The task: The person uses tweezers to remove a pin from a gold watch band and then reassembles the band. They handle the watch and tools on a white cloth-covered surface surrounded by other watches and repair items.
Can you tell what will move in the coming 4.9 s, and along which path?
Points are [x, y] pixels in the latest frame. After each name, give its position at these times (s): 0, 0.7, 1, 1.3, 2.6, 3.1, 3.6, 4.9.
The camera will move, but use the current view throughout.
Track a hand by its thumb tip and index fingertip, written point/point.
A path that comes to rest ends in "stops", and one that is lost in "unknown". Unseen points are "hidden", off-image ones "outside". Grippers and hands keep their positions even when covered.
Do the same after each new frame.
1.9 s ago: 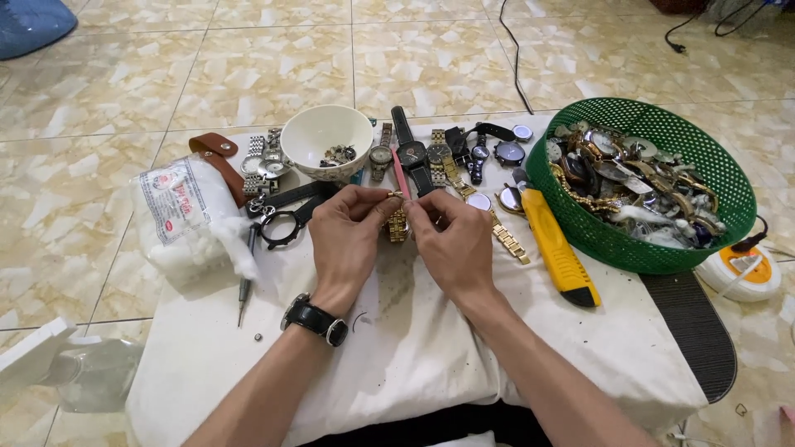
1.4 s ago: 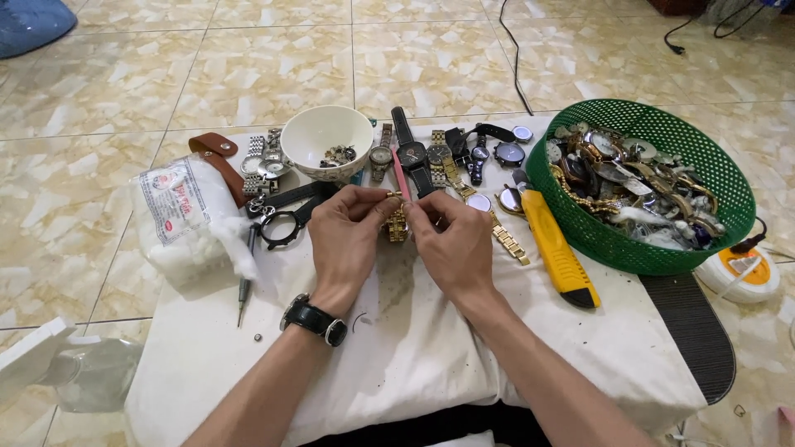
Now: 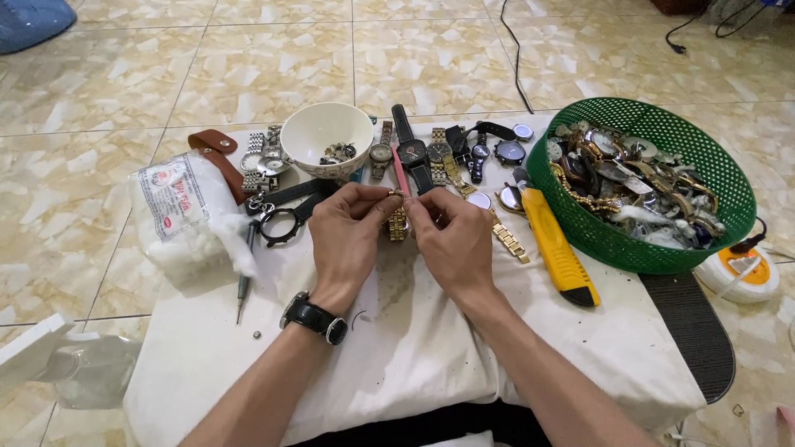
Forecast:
gold metal-band watch: [397, 219] [397, 216] [397, 217] [397, 216] [397, 212] [403, 217] [404, 218] [412, 212]
metal tweezers: [437, 220] [438, 218] [438, 217] [440, 217] [449, 197] [443, 196] [452, 187] [456, 189]
left hand: [400, 199]/[392, 194] [400, 196]/[391, 191] [401, 198]/[393, 193] [399, 194]/[390, 189] [407, 188]/[404, 175] [416, 198]/[409, 172] [416, 196]/[409, 188] [419, 202]/[414, 193]
right hand: [414, 202]/[407, 211] [415, 200]/[409, 210] [416, 199]/[409, 210] [415, 201]/[410, 209] [416, 195]/[427, 201] [409, 206]/[410, 192] [422, 186]/[420, 189] [434, 189]/[429, 191]

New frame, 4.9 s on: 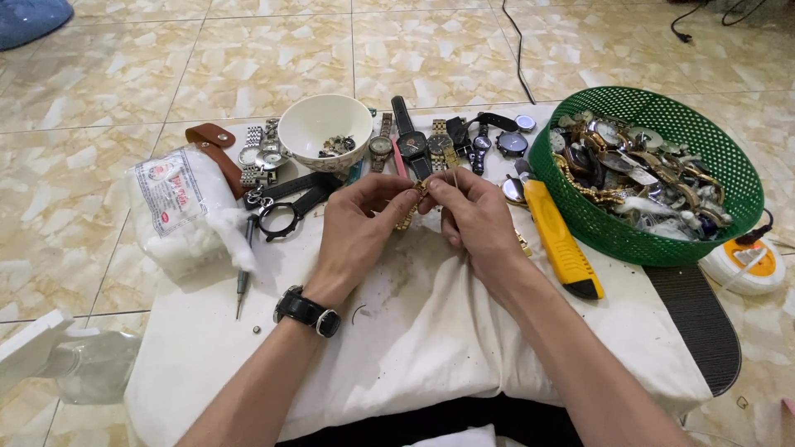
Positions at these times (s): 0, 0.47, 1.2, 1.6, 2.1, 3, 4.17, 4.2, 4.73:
left hand: [418, 197]/[413, 187] [420, 197]/[414, 187] [419, 196]/[414, 186] [422, 197]/[415, 177] [420, 198]/[412, 173] [416, 198]/[411, 169] [418, 201]/[412, 175] [417, 201]/[411, 175] [412, 198]/[405, 173]
right hand: [434, 183]/[429, 185] [426, 191]/[427, 187] [424, 197]/[428, 178] [420, 195]/[429, 175] [423, 198]/[426, 184] [421, 197]/[432, 178] [427, 196]/[433, 188] [427, 197]/[434, 188] [422, 200]/[424, 190]

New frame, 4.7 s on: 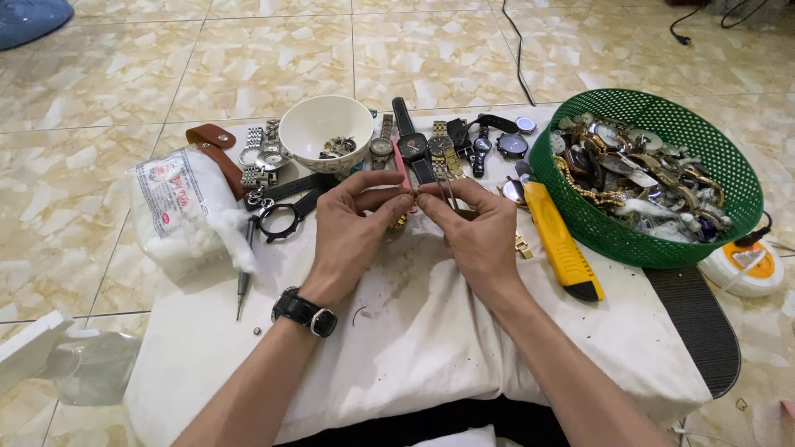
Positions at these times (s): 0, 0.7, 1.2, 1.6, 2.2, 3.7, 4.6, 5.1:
gold metal-band watch: [406, 212] [408, 209] [406, 215] [406, 220] [403, 222] [407, 226] stops
left hand: [412, 200]/[405, 174] [414, 199]/[403, 171] [420, 199]/[408, 175] [422, 202]/[404, 176] [419, 203]/[409, 180] [419, 198]/[423, 203] [437, 217]/[408, 197] [434, 215]/[404, 201]

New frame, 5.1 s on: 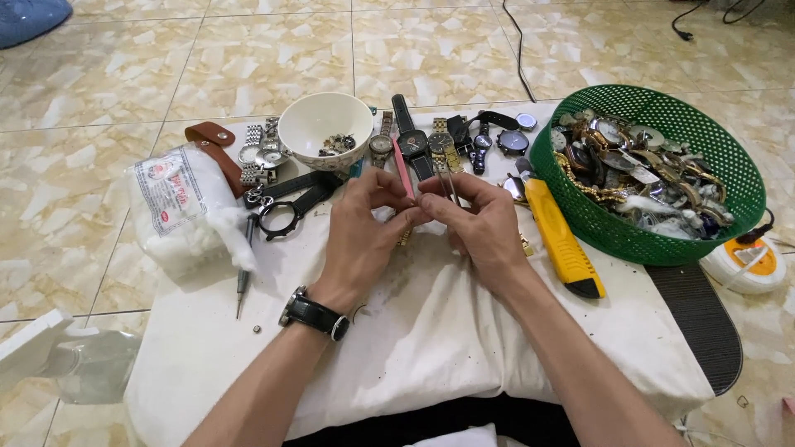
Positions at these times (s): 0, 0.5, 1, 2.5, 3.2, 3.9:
gold metal-band watch: [407, 228] [412, 231] [411, 228] [410, 224] [413, 208] [411, 206]
metal tweezers: [450, 190] [452, 192] [450, 187] [443, 195] [443, 195] [430, 187]
left hand: [435, 212]/[404, 198] [438, 217]/[403, 204] [432, 221]/[416, 213] [419, 206]/[409, 186] [413, 208]/[388, 233] [409, 202]/[388, 198]
right hand: [422, 204]/[426, 187] [425, 208]/[424, 194] [433, 199]/[428, 187] [424, 202]/[418, 190] [430, 200]/[421, 197] [438, 195]/[421, 176]

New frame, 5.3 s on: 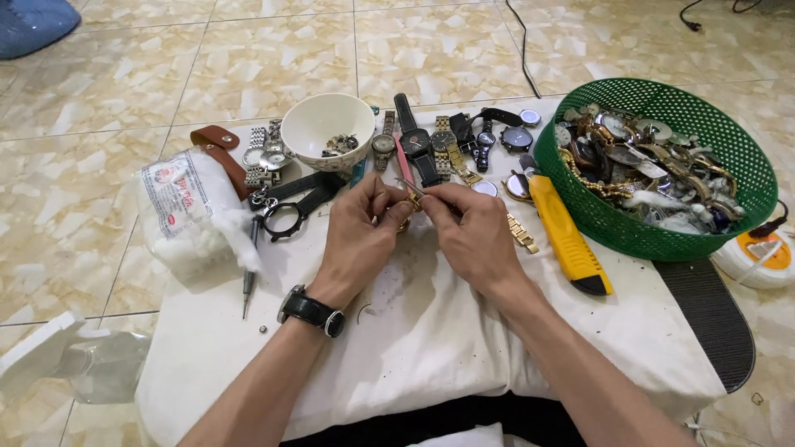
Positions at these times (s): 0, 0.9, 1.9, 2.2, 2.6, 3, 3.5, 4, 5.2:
left hand: [406, 205]/[380, 219] [412, 204]/[390, 209] [412, 199]/[394, 194] [411, 201]/[397, 194] [415, 201]/[395, 191] [417, 201]/[396, 192] [417, 204]/[400, 188] [413, 202]/[400, 186] [422, 207]/[427, 199]
right hand: [429, 200]/[418, 199] [434, 200]/[419, 198] [440, 191]/[426, 178] [431, 198]/[422, 184] [433, 192]/[419, 187] [438, 187]/[422, 187] [434, 188]/[424, 186] [427, 200]/[416, 186] [429, 200]/[428, 201]

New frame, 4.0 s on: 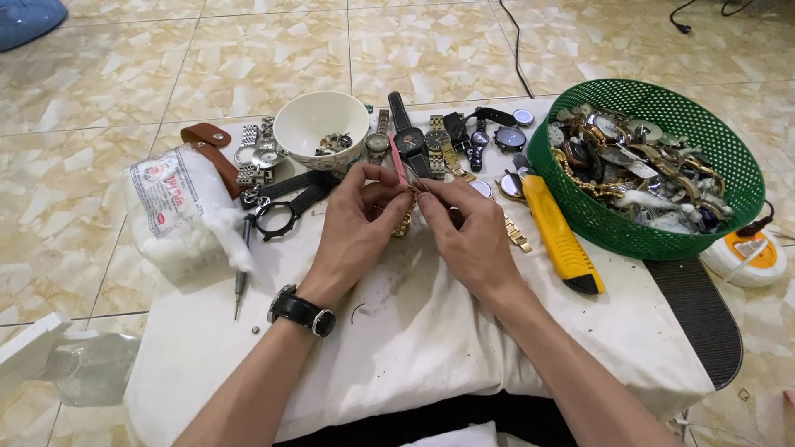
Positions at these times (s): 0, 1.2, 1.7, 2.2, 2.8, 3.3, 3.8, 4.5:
left hand: [409, 199]/[395, 183] [417, 204]/[422, 196] stops
right hand: [422, 197]/[412, 182] [425, 197]/[424, 198] [429, 194]/[422, 200] [434, 195]/[427, 204] [433, 193]/[426, 199] [432, 195]/[425, 204] [430, 198]/[424, 198] [432, 195]/[427, 212]

